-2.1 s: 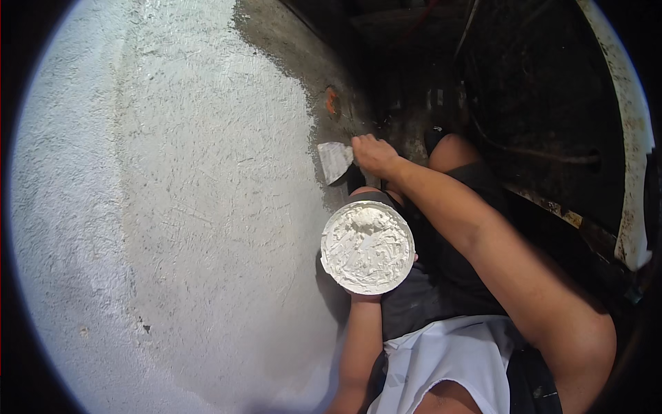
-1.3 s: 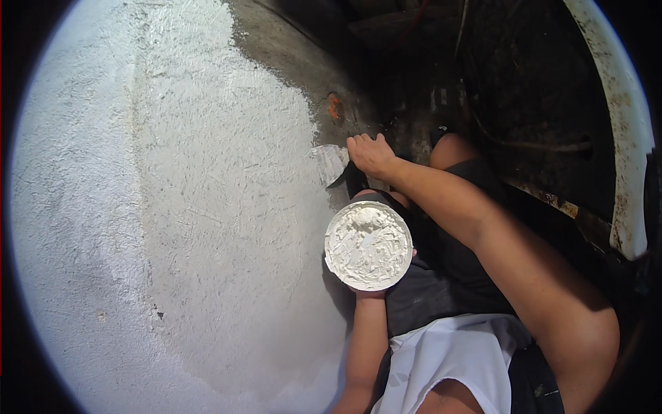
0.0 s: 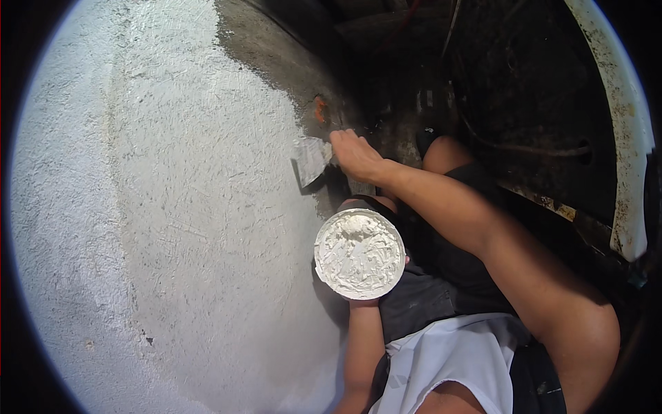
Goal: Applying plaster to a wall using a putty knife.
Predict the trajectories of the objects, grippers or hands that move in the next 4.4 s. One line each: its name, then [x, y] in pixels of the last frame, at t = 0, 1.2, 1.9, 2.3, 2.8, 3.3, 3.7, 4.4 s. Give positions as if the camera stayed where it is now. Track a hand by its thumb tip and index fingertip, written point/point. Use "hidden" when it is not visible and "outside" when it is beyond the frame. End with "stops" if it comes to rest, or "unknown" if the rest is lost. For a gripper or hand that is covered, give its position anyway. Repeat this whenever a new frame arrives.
round white plaster tub: [359, 254] [358, 241] [372, 242] stops
putty knife with black handle: [318, 158] [364, 131] [395, 226] [392, 234] [392, 239] [398, 225] [400, 222] [397, 232]
left hand: [331, 253]/[362, 225] [322, 250]/[342, 221] [325, 254]/[355, 218] unknown
right hand: [343, 150]/[340, 145] [397, 148]/[395, 134] [432, 248]/[433, 232] [429, 255]/[430, 239] [429, 256]/[426, 242] [435, 245]/[431, 227] [436, 244]/[433, 224] [437, 250]/[430, 232]

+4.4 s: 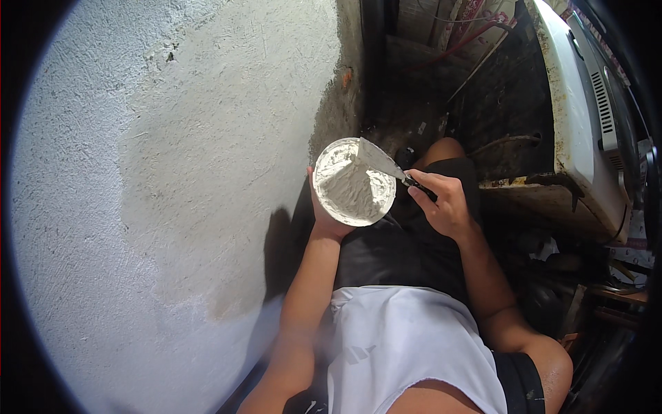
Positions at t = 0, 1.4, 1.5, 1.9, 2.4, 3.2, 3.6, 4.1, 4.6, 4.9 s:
round white plaster tub: [354, 182] [335, 208] [336, 205] [326, 214] [325, 228] stops
putty knife with black handle: [386, 164] [363, 85] [363, 80] [354, 68] [334, 28] [338, 32] [332, 18] [329, 13] [327, 14] [344, 30]
left hand: [310, 168]/[354, 152] [295, 202]/[329, 182] [293, 200]/[330, 179] [297, 207]/[330, 192] [296, 216]/[325, 205] [292, 211]/[331, 193] [296, 208]/[325, 193] [290, 215]/[327, 196] [297, 214]/[331, 200] unknown
right hand: [414, 190]/[412, 173] [379, 107]/[380, 99] [373, 99]/[376, 90] [369, 82]/[370, 73] [348, 40]/[349, 38] [356, 47]/[361, 45] [352, 34]/[357, 33] [351, 39]/[354, 35] [352, 39]/[353, 33] [365, 50]/[368, 44]

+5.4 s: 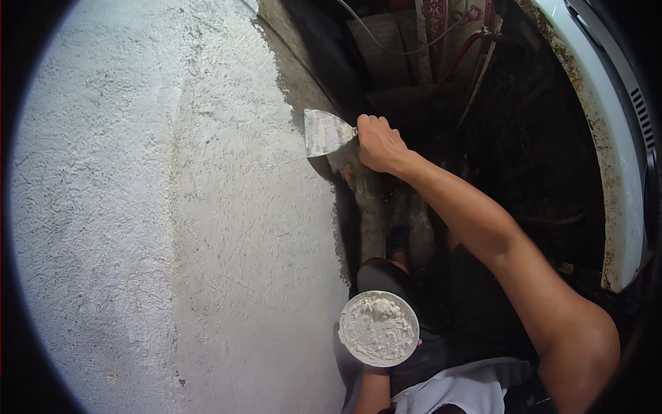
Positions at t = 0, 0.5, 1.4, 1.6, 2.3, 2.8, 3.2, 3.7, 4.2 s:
putty knife with black handle: [332, 132] [303, 145] [327, 126] [291, 97] [302, 159] [329, 138] [298, 135] [315, 117] [318, 111]
right hand: [369, 142]/[369, 133] [339, 146]/[336, 139] [356, 142]/[357, 131] [334, 119]/[338, 112] [346, 160]/[342, 151] [362, 143]/[357, 135] [338, 139]/[334, 131] [346, 138]/[346, 128] [350, 136]/[351, 124]

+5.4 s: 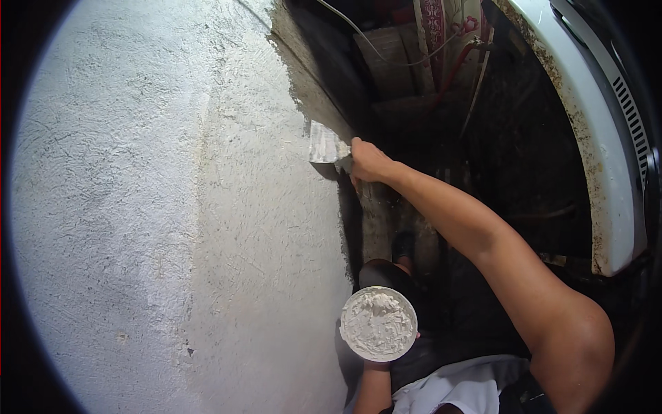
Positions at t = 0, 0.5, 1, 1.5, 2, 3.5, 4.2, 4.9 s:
round white plaster tub: [379, 324] [379, 319] [395, 313] [390, 310] hidden [394, 308] stops
putty knife with black handle: [331, 147] [398, 213] [458, 274] [444, 277] [442, 278] [440, 283] [443, 288] [460, 273]
left hand: [353, 328]/[376, 303] [381, 333]/[374, 296] [356, 325]/[378, 294] [350, 323]/[374, 288] unknown
right hand: [358, 162]/[360, 153] [430, 243]/[420, 249] [481, 294]/[472, 295] [470, 295]/[464, 296] [467, 294]/[462, 295] [461, 300]/[463, 298] [460, 300]/[464, 297] [490, 289]/[490, 274]

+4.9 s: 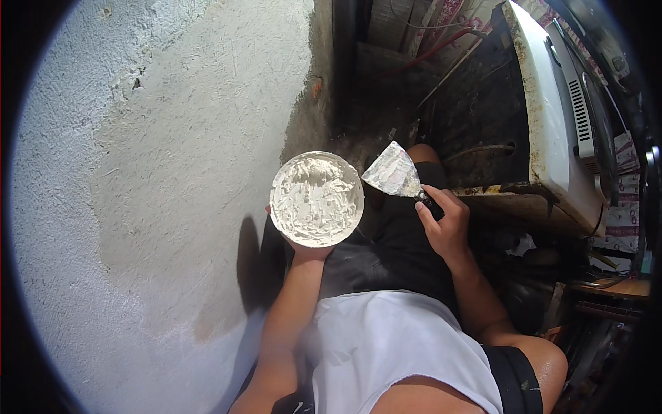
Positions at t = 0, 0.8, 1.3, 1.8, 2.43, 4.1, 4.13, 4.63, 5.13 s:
round white plaster tub: [325, 202] [329, 204] [335, 207] [321, 200] [304, 215] [298, 225] [298, 225] [298, 231] [299, 233]
putty knife with black handle: [399, 177] [396, 169] [400, 168] [391, 170] [337, 72] [320, 47] [319, 44] [319, 50] [304, 50]
right hand: [425, 203]/[428, 188] [425, 197]/[425, 175] [422, 199]/[428, 177] [405, 200]/[411, 189] [356, 94]/[360, 76] [332, 66]/[332, 62] [329, 66]/[329, 63] [339, 66]/[341, 59] [327, 66]/[328, 58]

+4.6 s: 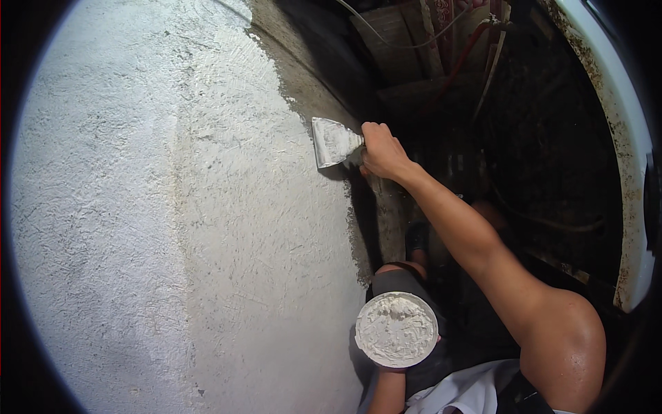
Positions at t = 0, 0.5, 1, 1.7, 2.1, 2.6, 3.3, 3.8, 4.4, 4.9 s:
round white plaster tub: [397, 330] [399, 328] [398, 326] [396, 321] [394, 319] hidden hidden [393, 321] [396, 311] [402, 319]
putty knife with black handle: [339, 142] [324, 156] [319, 153] [364, 138] [371, 164] [353, 196] [372, 186] [368, 187] [418, 210] [491, 277]
right hand: [370, 148]/[368, 139] [358, 161]/[353, 150] [353, 158]/[351, 148] [390, 175]/[379, 177] [394, 183]/[397, 183] [377, 207]/[376, 194] [399, 203]/[397, 194] [396, 198]/[397, 185] [448, 240]/[432, 239] [506, 311]/[502, 294]

